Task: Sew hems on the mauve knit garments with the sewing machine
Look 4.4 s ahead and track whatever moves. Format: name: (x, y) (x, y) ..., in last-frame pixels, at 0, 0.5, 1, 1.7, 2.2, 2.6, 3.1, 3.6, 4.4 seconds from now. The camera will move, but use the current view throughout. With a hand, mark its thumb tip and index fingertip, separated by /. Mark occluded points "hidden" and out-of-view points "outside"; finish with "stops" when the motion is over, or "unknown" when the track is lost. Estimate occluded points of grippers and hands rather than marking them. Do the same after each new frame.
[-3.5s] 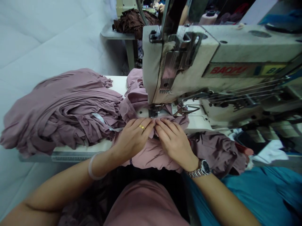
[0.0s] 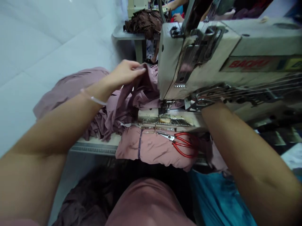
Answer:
mauve knit garment: (134, 82) (136, 80) (147, 91) (147, 97) (148, 97) (146, 99) stops
left hand: (143, 72)/(141, 77) (117, 75)/(118, 77) unknown

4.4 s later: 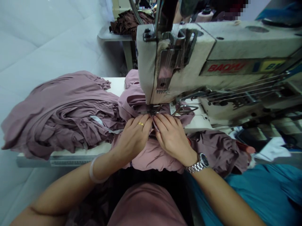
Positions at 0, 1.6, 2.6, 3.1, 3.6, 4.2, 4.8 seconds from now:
mauve knit garment: hidden hidden (111, 99) (125, 84) (117, 83) (129, 98) (134, 106)
left hand: (148, 130)/(152, 118) (150, 125)/(152, 118) (108, 98)/(106, 98) (123, 84)/(127, 84) (85, 78)/(78, 80) (112, 97)/(107, 100) (149, 128)/(153, 128)
right hand: (156, 130)/(153, 117) (161, 124)/(154, 117) unknown

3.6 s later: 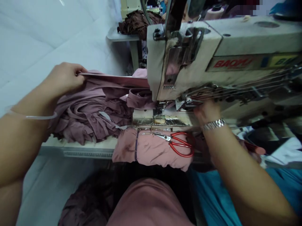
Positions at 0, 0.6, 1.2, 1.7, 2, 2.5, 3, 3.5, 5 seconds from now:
mauve knit garment: (125, 81) (136, 95) (141, 102) (139, 101) (139, 100) (137, 102) (138, 102) (138, 101) (138, 97)
left hand: (96, 76)/(89, 78) (121, 93)/(115, 96) (154, 124)/(158, 124) (157, 130)/(153, 129) (154, 128)/(160, 124) (151, 128)/(158, 119) (152, 130)/(159, 118) (151, 126)/(158, 116) (157, 123)/(158, 116)
right hand: (196, 85)/(192, 83) (203, 124)/(204, 118) (176, 130)/(169, 121) (171, 134)/(162, 122) (171, 132)/(164, 118) (167, 130)/(162, 117) (164, 133)/(160, 119) (161, 130)/(159, 117) (165, 123)/(160, 115)

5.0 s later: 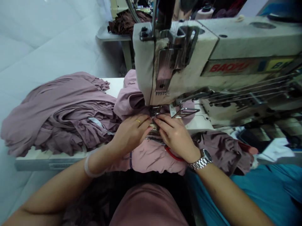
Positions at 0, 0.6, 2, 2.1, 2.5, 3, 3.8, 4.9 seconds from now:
mauve knit garment: (130, 102) (136, 103) hidden hidden hidden hidden hidden hidden
mauve knit garment: hidden hidden (128, 96) (128, 98) (144, 102) (126, 103) (135, 108) (134, 108)
left hand: (152, 129)/(153, 121) (125, 101)/(127, 99) (105, 110)/(107, 112) (111, 111)/(114, 111) (123, 100)/(129, 97) (92, 90)/(90, 98) (144, 133)/(151, 126) (147, 135)/(154, 124)
right hand: (160, 128)/(154, 120) (175, 111)/(174, 110) unknown

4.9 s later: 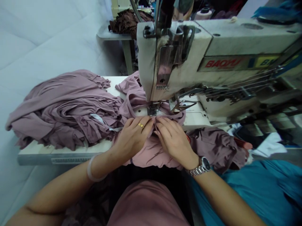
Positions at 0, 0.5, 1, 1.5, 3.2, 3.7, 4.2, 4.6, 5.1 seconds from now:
mauve knit garment: hidden hidden hidden hidden (134, 80) (121, 86) (130, 100) (132, 103) (133, 103)
left hand: (147, 130)/(154, 120) (146, 126)/(152, 115) (150, 128)/(151, 124) (153, 125)/(152, 117) (139, 76)/(141, 76) (90, 93)/(94, 90) unknown
right hand: (158, 133)/(156, 124) (155, 126)/(153, 115) (157, 128)/(154, 123) (157, 123)/(152, 115) unknown

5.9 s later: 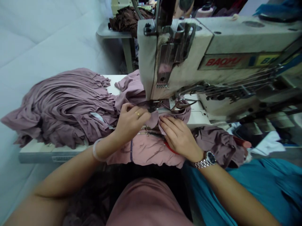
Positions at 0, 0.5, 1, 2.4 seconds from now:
left hand: (144, 117)/(149, 116) (146, 127)/(154, 118) (148, 127)/(153, 119) (147, 125)/(153, 115)
right hand: (166, 133)/(158, 123) (163, 129)/(158, 120) (158, 130)/(156, 124) (155, 125)/(154, 114)

